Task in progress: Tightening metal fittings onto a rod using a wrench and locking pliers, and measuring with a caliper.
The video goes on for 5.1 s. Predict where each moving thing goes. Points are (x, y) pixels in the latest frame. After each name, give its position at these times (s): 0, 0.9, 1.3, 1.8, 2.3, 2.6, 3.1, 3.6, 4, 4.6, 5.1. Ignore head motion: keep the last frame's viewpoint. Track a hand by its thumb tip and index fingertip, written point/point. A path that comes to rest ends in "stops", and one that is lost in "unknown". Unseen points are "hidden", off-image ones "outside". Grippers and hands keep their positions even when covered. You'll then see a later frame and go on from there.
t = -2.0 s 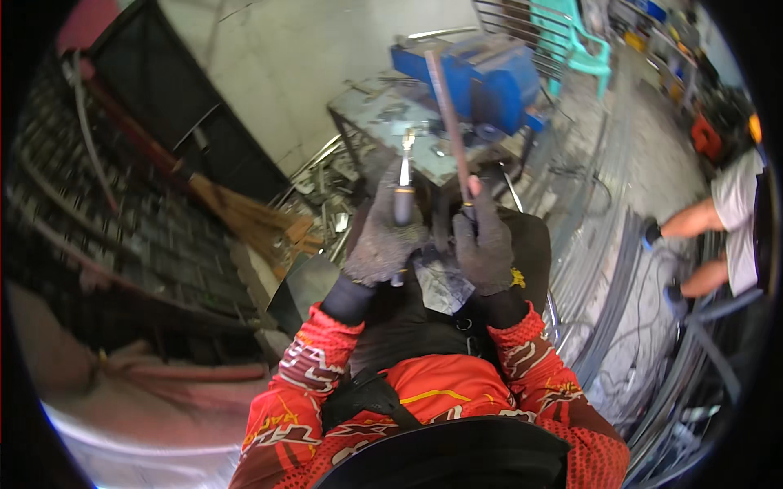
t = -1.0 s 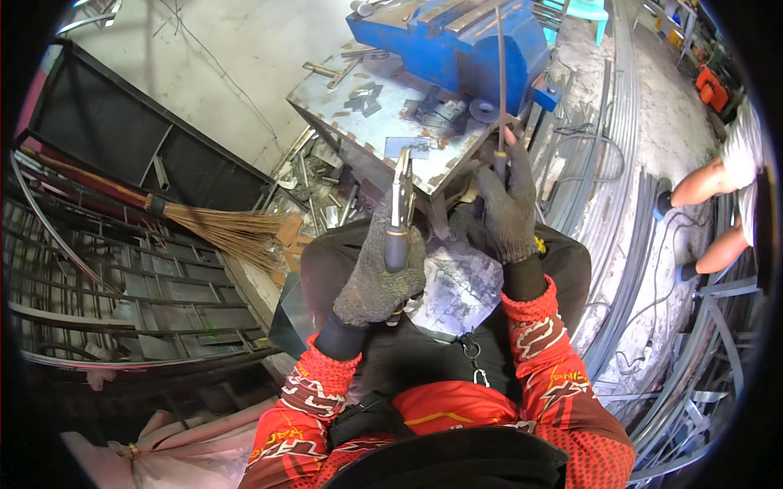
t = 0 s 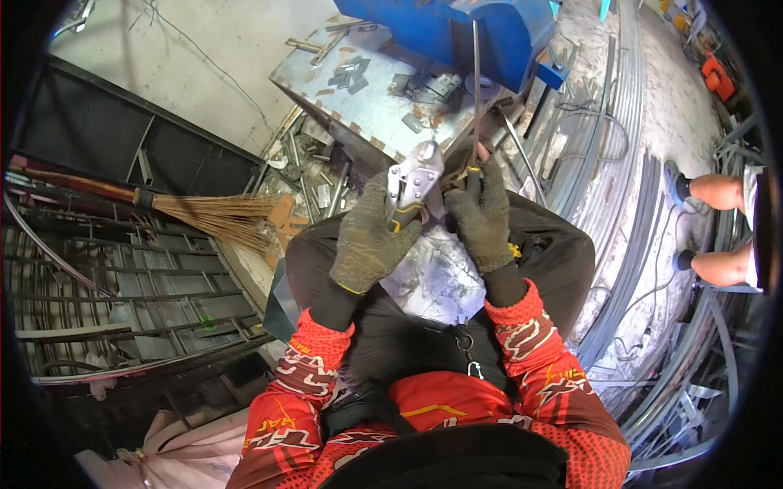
locking pliers: (409, 189) (419, 225) (381, 203) (391, 202) (404, 201) (400, 201) (389, 203) stops
hand file with black and yellow handle: (477, 116) (447, 145) (462, 182) (439, 192) (453, 201) (425, 159) (414, 153) (416, 151) (429, 175) (419, 165) (423, 157)
small flat metal plate: (427, 150) (454, 194) (420, 183) (423, 185) hidden hidden hidden (429, 186) stops
left hand: (419, 225)/(390, 173) (411, 250)/(407, 229) (367, 221)/(366, 200) (382, 218)/(373, 203) (390, 217)/(384, 204) (387, 222)/(383, 209) (385, 224)/(383, 201) (385, 226)/(385, 200) (382, 227)/(384, 205) (385, 229)/(383, 198) (383, 231)/(383, 194)
right hand: (446, 191)/(470, 144) (455, 219)/(464, 179) (472, 240)/(479, 203) (463, 247)/(461, 209) (471, 255)/(461, 216) (450, 217)/(438, 178) (438, 211)/(433, 172) (448, 212)/(440, 172) (458, 234)/(451, 195) (456, 221)/(441, 182) (455, 217)/(444, 178)

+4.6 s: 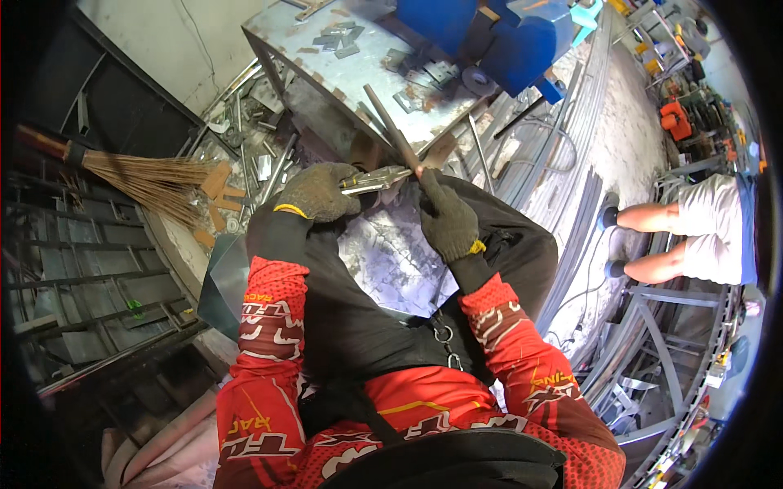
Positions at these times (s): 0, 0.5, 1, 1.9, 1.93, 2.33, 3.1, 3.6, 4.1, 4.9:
locking pliers: (367, 182) (365, 183) (361, 182) (393, 199) (397, 199) (392, 188) (402, 188) (416, 188) (429, 207) (419, 187)
hand file with black and yellow handle: (401, 147) (406, 139) (417, 179) (443, 160) (447, 158) (418, 181) (444, 192) (458, 189) (472, 184) (458, 207)
small flat metal plate: (411, 170) (408, 169) (398, 160) (382, 145) (388, 145) (391, 142) hidden hidden hidden hidden
left hand: (357, 210)/(353, 176) (356, 212)/(355, 172) (351, 209)/(349, 171) (415, 211)/(405, 209) (420, 212)/(408, 209) (409, 206)/(396, 188) (406, 215)/(389, 196) (417, 218)/(408, 201) (419, 217)/(410, 210) (421, 214)/(413, 198)
right hand: (430, 209)/(425, 168) (428, 205)/(428, 164) (439, 239)/(440, 196) (443, 216)/(458, 184) (445, 216)/(460, 184) (421, 225)/(427, 194) (444, 232)/(442, 196) (459, 221)/(457, 184) (469, 218)/(467, 186) (456, 241)/(458, 202)

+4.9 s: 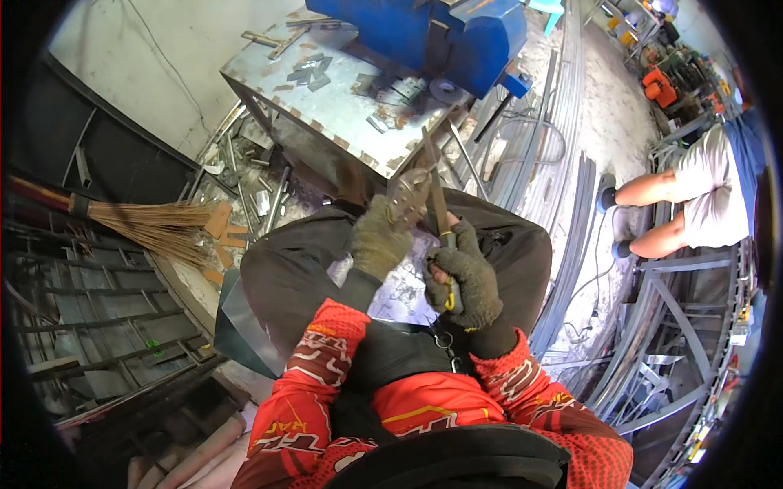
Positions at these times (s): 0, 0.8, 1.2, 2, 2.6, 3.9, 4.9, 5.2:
locking pliers: (406, 202) (412, 204) (403, 201) (411, 200) (410, 204) (385, 209) (360, 206) (335, 176)
hand file with black and yellow handle: (440, 214) (442, 214) (424, 199) (435, 193) (433, 214) (462, 170) (425, 166) (404, 172)
small flat metal plate: hidden hidden hidden hidden hidden (387, 150) (339, 150) (303, 118)
left hand: (413, 227)/(402, 212) (421, 223)/(411, 209) (408, 222)/(391, 209) (415, 231)/(403, 215) (419, 231)/(409, 213) (401, 240)/(414, 224) (381, 208)/(376, 202) (338, 171)/(340, 173)
right hand: (442, 247)/(441, 210) (437, 231)/(439, 199) (420, 230)/(424, 196) (421, 229)/(433, 194) (432, 228)/(433, 199) (457, 222)/(468, 184) (424, 225)/(433, 197) (422, 222)/(427, 195)

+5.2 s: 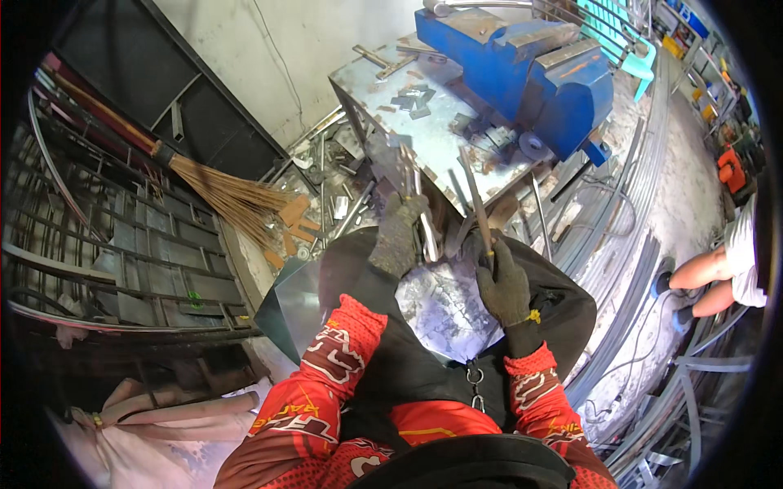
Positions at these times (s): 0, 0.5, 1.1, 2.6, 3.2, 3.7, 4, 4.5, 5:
locking pliers: (417, 202) (413, 103) (405, 116) (521, 172) (545, 235) (545, 238) (546, 239) (545, 241) (511, 240)
hand file with black and yellow handle: (480, 214) (451, 146) hidden (552, 174) stops
small flat metal plate: (400, 142) (384, 72) hidden hidden hidden hidden hidden hidden hidden
small flat metal plate: hidden hidden hidden hidden hidden hidden hidden (460, 120) (490, 140)
left hand: (421, 199)/(422, 201) (415, 101)/(415, 107) (406, 112)/(409, 117) (506, 180)/(502, 162) (469, 163)/(459, 148) (447, 167)/(438, 155) (457, 166)/(442, 148) (460, 162)/(454, 137) (488, 143)/(489, 129)
right hand: (484, 265)/(495, 240) (465, 181)/(470, 165) (433, 161)/(439, 139) (509, 214)/(494, 198) (534, 253)/(534, 222) (527, 251)/(528, 242) (534, 243)/(526, 236) (536, 242)/(527, 235) (498, 244)/(498, 241)

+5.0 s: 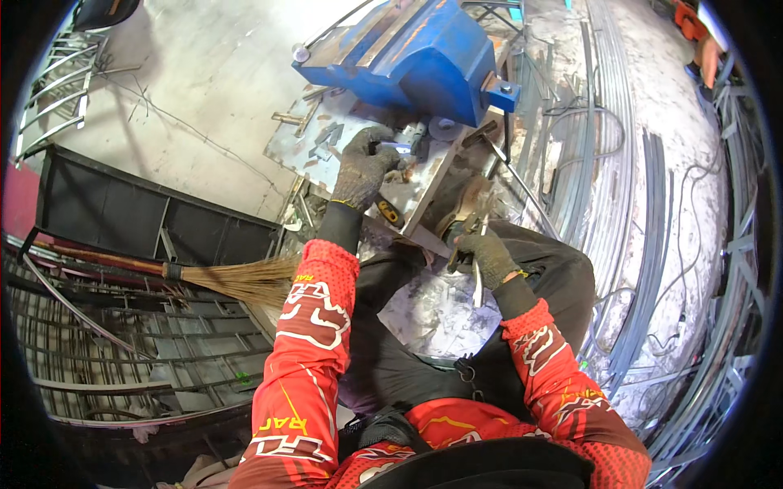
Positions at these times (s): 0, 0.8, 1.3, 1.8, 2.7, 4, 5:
locking pliers: (471, 226) (459, 233) (459, 235) (459, 228) stops
small flat metal plate: (396, 148) (455, 171) (458, 190) (455, 191) (448, 189) stops
left hand: (393, 154)/(392, 138) (451, 180)/(447, 174) (454, 189)/(451, 186) (446, 190)/(444, 187) (442, 194)/(440, 188) (443, 194)/(440, 185) (453, 212)/(429, 182)
right hand: (459, 236)/(460, 233) (443, 246)/(450, 249) (444, 242)/(455, 243) (443, 243)/(451, 244) (446, 243)/(459, 241) stops

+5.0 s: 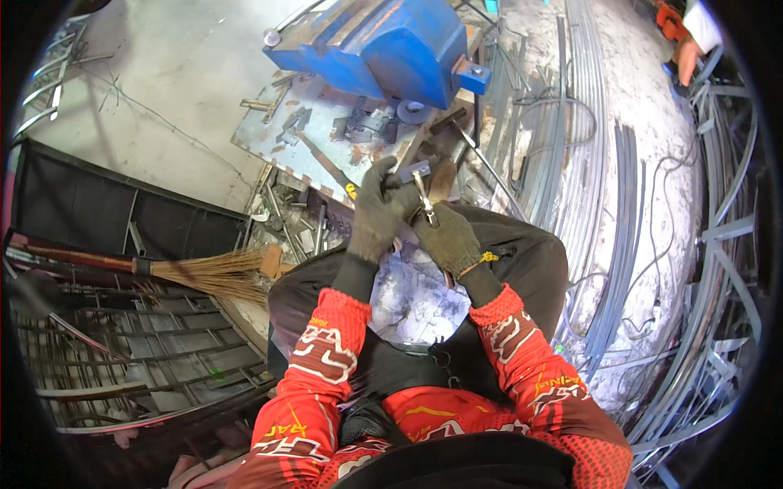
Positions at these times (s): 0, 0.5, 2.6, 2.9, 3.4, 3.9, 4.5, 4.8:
locking pliers: (427, 208) (442, 229) (340, 226) (342, 228) (343, 226) (350, 229) stops
hand file with black and yellow handle: (333, 169) (333, 169) (413, 231) (407, 234) (397, 235) (392, 230) stops
small flat metal plate: (415, 171) (437, 191) (376, 200) (379, 208) (376, 210) (383, 213) stops
left hand: (421, 195)/(397, 166) (470, 299)/(443, 264) (325, 242)/(334, 233) (323, 249)/(329, 238) (336, 255)/(328, 241) (343, 251)/(333, 240) stops
right hand: (417, 225)/(429, 222) (422, 240)/(430, 242) (443, 276)/(447, 244) (441, 286)/(444, 252) (430, 278)/(426, 244) (427, 284)/(414, 248) (414, 264)/(410, 256) (420, 261)/(419, 256)

